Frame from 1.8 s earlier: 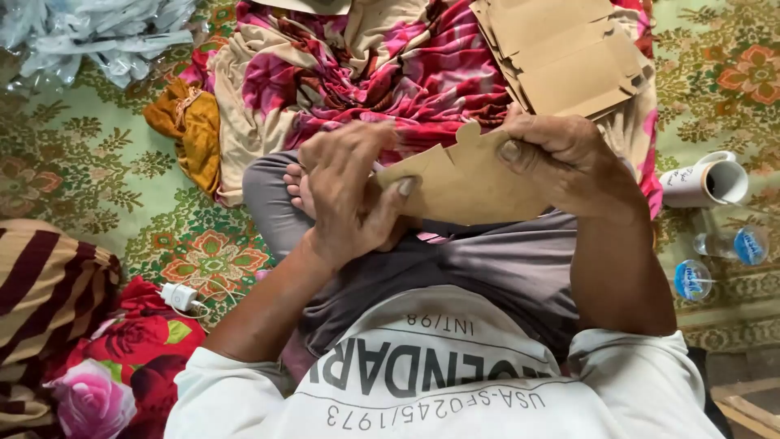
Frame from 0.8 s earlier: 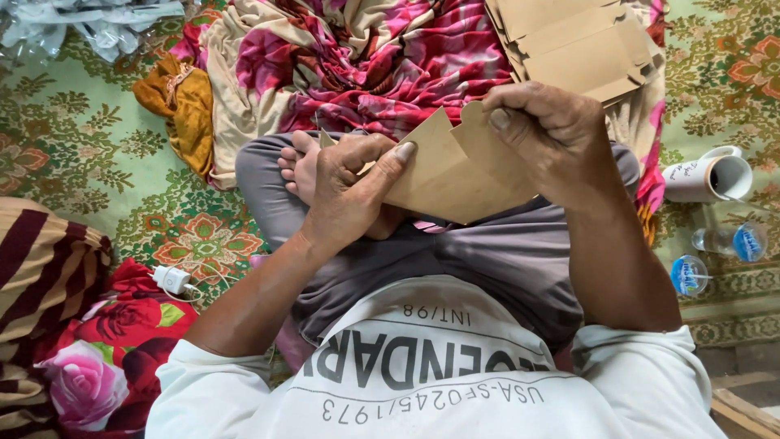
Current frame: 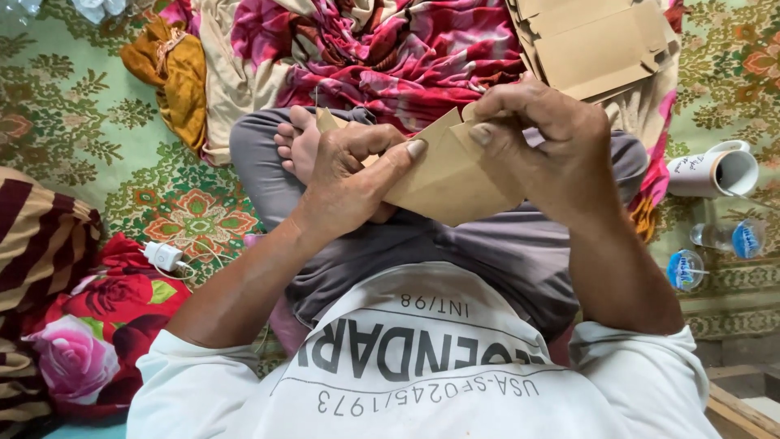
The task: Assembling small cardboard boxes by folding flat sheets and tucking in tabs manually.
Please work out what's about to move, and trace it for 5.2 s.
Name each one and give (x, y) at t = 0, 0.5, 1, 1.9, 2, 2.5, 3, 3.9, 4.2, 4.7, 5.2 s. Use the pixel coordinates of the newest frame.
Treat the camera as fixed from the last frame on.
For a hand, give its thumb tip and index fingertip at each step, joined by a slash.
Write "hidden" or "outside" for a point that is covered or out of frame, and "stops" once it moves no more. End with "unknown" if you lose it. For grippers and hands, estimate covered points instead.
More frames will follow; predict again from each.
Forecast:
brown cardboard box blank: (444, 173) (432, 180) (409, 182) (436, 103) (438, 97) (442, 142) (448, 145) (449, 152) (449, 149) (449, 170) (428, 161)
left hand: (419, 143)/(397, 180) (424, 151)/(391, 188) (430, 175)/(400, 207) (405, 123)/(416, 125) (419, 129)/(429, 129) (449, 166)/(454, 153) (451, 172)/(456, 156) (464, 171)/(460, 154) (457, 168)/(449, 141) (457, 193)/(465, 180) (456, 200)/(463, 190)
right hand: (478, 128)/(479, 115) (457, 145)/(478, 115) (446, 205)/(458, 167) (458, 187)/(451, 170) (449, 176)/(446, 159) (460, 162)/(462, 162) (476, 154)/(476, 157) (476, 149)/(480, 155) (474, 146)/(477, 152) (502, 171)/(505, 119) (481, 200)/(481, 179)

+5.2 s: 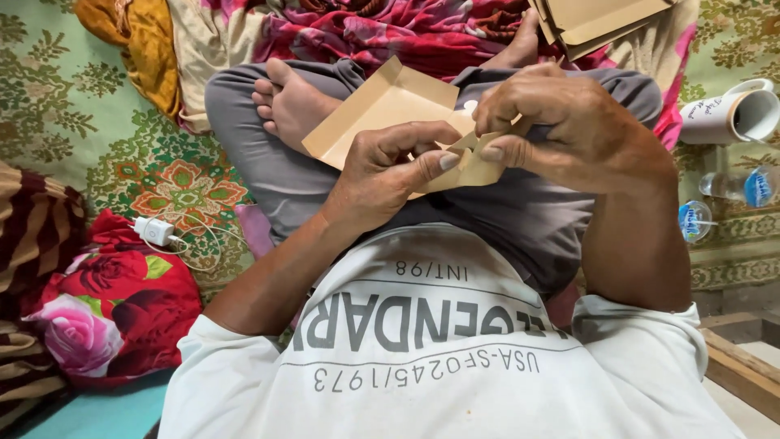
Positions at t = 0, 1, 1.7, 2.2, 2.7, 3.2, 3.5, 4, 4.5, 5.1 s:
brown cardboard box blank: (420, 116) (417, 120) (409, 114) (451, 102) (446, 59) (393, 20) (391, 23) (403, 43) (412, 59) (410, 66)
left hand: (453, 158)/(460, 147) (448, 157)/(441, 164) (447, 157)/(442, 157) (457, 126)/(452, 136) (426, 73)/(440, 71) (337, 10)/outside (345, 27)/(344, 7) (341, 48)/(346, 35) (361, 55)/(367, 33) (377, 60)/(386, 48)
right hand: (480, 157)/(480, 134) (482, 173)/(484, 153) (473, 153)/(486, 132) (527, 82)/(543, 33) (454, 112)/(481, 58) (414, 146)/(453, 97) (454, 123)/(470, 95) (447, 126)/(449, 96) (411, 152)/(419, 111) (401, 143)/(430, 133)

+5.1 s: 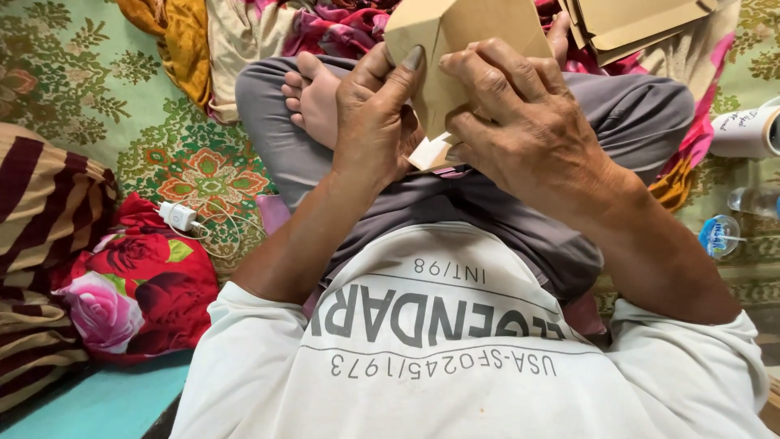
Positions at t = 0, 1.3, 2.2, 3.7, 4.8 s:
left hand: (415, 51)/(425, 40) (456, 116)/(464, 103) (448, 103)/(428, 137) (436, 85)/(428, 111) (458, 102)/(462, 102)
right hand: (435, 134)/(464, 126) (479, 106)/(491, 118) (474, 117)/(485, 121) (463, 104)/(473, 107) (469, 103)/(492, 84)

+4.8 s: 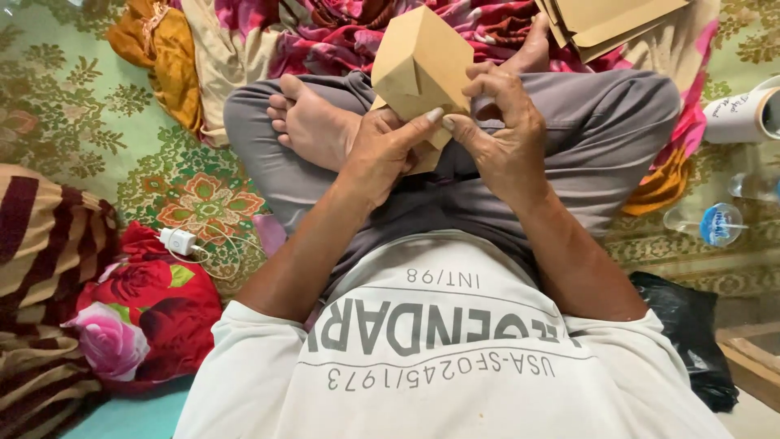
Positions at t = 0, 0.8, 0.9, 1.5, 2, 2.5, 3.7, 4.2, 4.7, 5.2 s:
brown cardboard box blank: (420, 76) (418, 71) (424, 77) (418, 89) (415, 90) (414, 88) (456, 90) (457, 89) (465, 107) (473, 106)
left hand: (437, 114)/(442, 113) (430, 127)/(421, 126) (434, 140)/(431, 110) (418, 122)/(422, 112) (426, 134)/(432, 130) (431, 129)/(431, 144) (430, 221)/(442, 186) (456, 177)/(465, 173) (443, 188)/(445, 188) (426, 178)/(429, 169)
right hand: (447, 115)/(468, 94) (470, 105)/(465, 99) (468, 110)/(465, 100) (433, 134)/(442, 116) (438, 133)/(442, 116) (449, 130)/(447, 118) (538, 64)/(484, 67) (496, 99)/(500, 63) (468, 142)/(476, 131) (487, 124)/(498, 132)

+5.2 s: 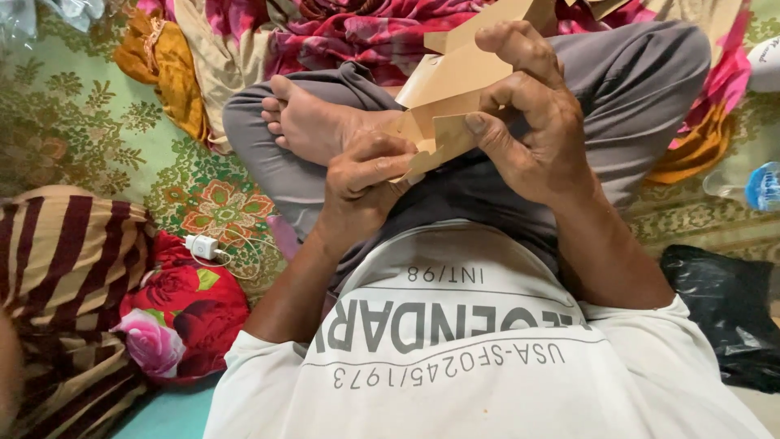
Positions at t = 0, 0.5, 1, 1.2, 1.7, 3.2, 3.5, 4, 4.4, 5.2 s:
brown cardboard box blank: (456, 93) (445, 111) (424, 137) (396, 71) (381, 50) (379, 55) (392, 60) (393, 67) (399, 67) (401, 73)
left hand: (415, 173)/(417, 164) (423, 180)/(424, 164) (411, 134)/(426, 130) (356, 82)/(369, 82) (418, 115)/(417, 94) (414, 78)/(420, 109) (424, 91)/(435, 97) (425, 92)/(432, 106) (424, 96)/(426, 114) (436, 111)/(436, 121)
right hand: (471, 111)/(487, 117) (453, 133)/(452, 131) (418, 102)/(412, 92) (431, 86)/(438, 36) (410, 134)/(445, 86) (445, 140)/(459, 89) (449, 119)/(456, 109) (471, 117)/(471, 122) (474, 113)/(477, 119) (477, 104)/(484, 107)

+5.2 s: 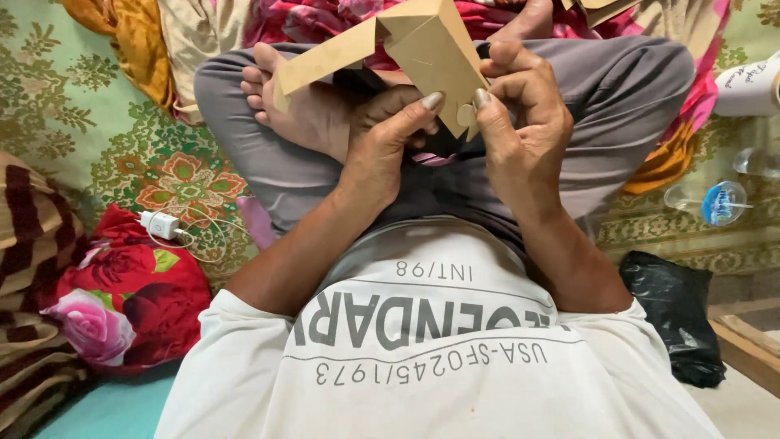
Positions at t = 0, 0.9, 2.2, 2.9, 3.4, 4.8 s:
brown cardboard box blank: (405, 56) (405, 42) (406, 49) (436, 87) (433, 74) (435, 59)
left hand: (436, 101)/(434, 111) (429, 90)/(432, 102) (455, 84)/(453, 89) (473, 153)/(482, 139) (456, 106)/(459, 113) (395, 125)/(395, 140)
right hand: (482, 98)/(488, 102) (467, 89)/(473, 82) (459, 101)/(473, 76) (493, 107)/(493, 70) (495, 86)/(494, 65) (463, 120)/(462, 94)

